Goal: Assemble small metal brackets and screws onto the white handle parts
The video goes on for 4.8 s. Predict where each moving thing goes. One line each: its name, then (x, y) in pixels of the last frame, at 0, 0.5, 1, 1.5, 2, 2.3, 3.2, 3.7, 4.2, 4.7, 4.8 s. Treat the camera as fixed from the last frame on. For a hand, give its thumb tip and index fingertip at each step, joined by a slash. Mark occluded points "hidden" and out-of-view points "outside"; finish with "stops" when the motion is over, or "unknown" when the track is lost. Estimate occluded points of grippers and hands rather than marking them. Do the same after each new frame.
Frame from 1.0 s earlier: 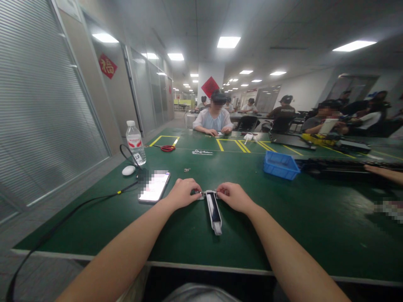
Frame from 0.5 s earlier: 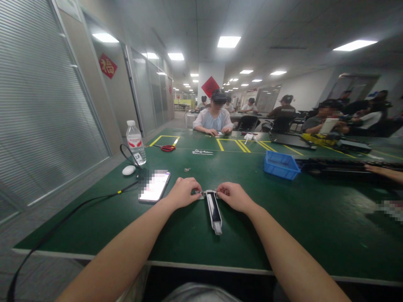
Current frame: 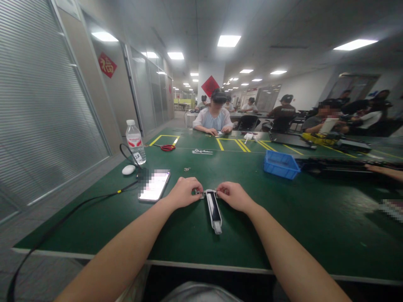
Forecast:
left hand: (202, 196)/(202, 194) (202, 194)/(202, 193) (202, 196)/(202, 193) (203, 196)/(201, 194) (202, 196)/(201, 191) (202, 196)/(201, 191) (194, 190)/(197, 182) (192, 186)/(193, 188) (203, 190)/(203, 187) (203, 192)/(208, 186) (203, 192)/(208, 186)
right hand: (219, 193)/(217, 194) (219, 193)/(217, 194) (218, 193)/(217, 194) (218, 193)/(217, 194) (218, 193)/(217, 194) (218, 193)/(217, 194) (219, 192)/(217, 193) (221, 189)/(218, 190) (218, 189)/(214, 188) (214, 193)/(210, 191) (214, 193)/(208, 190)

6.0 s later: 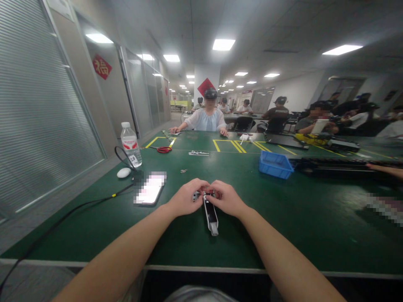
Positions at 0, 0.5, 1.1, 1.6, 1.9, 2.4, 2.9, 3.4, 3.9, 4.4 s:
left hand: (202, 197)/(211, 189) (202, 198)/(212, 192) (194, 195)/(199, 194) stops
right hand: (208, 197)/(206, 195) (207, 196)/(209, 197) (216, 193)/(216, 193) stops

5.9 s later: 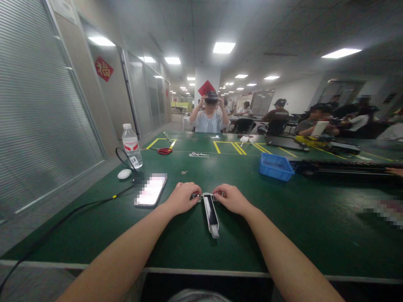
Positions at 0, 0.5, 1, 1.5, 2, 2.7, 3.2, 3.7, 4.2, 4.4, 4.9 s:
white handle with black insert: (211, 215) (211, 215) (211, 215) (211, 214) (224, 195) (232, 187) (231, 189) (229, 201) (228, 202) (233, 201) (249, 198)
small metal hinge bracket: (197, 197) (197, 197) (196, 196) (197, 198) (207, 180) (216, 170) (216, 172) (212, 189) (212, 189) (213, 189) (231, 186)
small metal hinge bracket: (216, 198) (216, 198) (216, 198) (221, 188) (225, 178) (237, 169) (236, 171) hidden hidden hidden hidden
left hand: (198, 198)/(201, 196) (198, 197)/(201, 195) (197, 197)/(201, 194) (191, 194)/(199, 190) (191, 193)/(199, 188) (192, 195)/(199, 194) (192, 195)/(199, 195) (193, 197)/(199, 197) stops
right hand: (216, 195)/(213, 196) (216, 195)/(213, 196) (216, 193)/(214, 194) (204, 210)/(206, 188) (219, 191)/(223, 179) (226, 182)/(234, 181) (226, 182)/(234, 181) (223, 197)/(228, 190) (219, 194)/(229, 189) (224, 195)/(231, 186) (243, 192)/(249, 192)

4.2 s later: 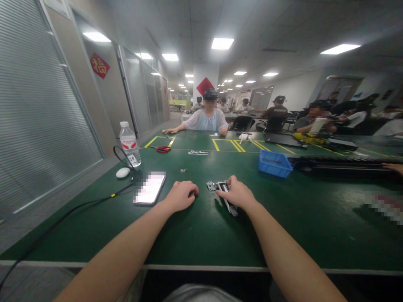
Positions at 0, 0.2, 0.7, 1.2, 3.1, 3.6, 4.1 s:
white handle with black insert: (227, 199) (232, 197) (248, 194) (320, 211) (333, 207) stops
small metal hinge bracket: (211, 186) (212, 186) (230, 183) (298, 192) (315, 190) stops
right hand: (218, 191)/(228, 186) (223, 192)/(230, 183) (242, 189)/(248, 189) (309, 197)/(320, 208) (354, 206)/(355, 203) (353, 208)/(353, 209) (309, 191)/(308, 185)

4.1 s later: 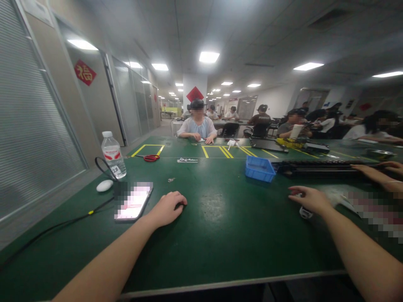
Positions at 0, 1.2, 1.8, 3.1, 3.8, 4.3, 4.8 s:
white handle with black insert: (306, 212) (314, 215) (321, 218) hidden (302, 197) (304, 198) hidden
small metal hinge bracket: (293, 192) (298, 196) (298, 196) hidden (288, 194) (285, 193) hidden
right hand: (291, 195)/(290, 189) (303, 198)/(302, 192) (303, 197)/(300, 192) unknown

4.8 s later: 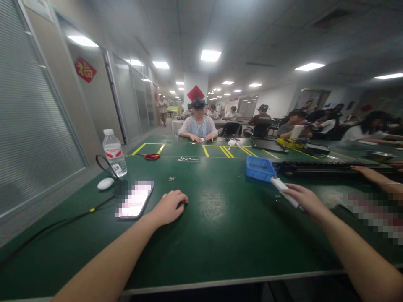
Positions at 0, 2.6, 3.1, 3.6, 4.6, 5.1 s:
white handle with black insert: hidden (194, 218) (198, 224) (199, 225) (201, 226) (219, 228)
small metal hinge bracket: hidden hidden (248, 195) (232, 194) (196, 193) hidden
left hand: (183, 205)/(188, 205) (196, 212)/(200, 198) (200, 218)/(205, 203) (201, 219)/(205, 203) (199, 198)/(201, 188) (211, 197)/(210, 190)

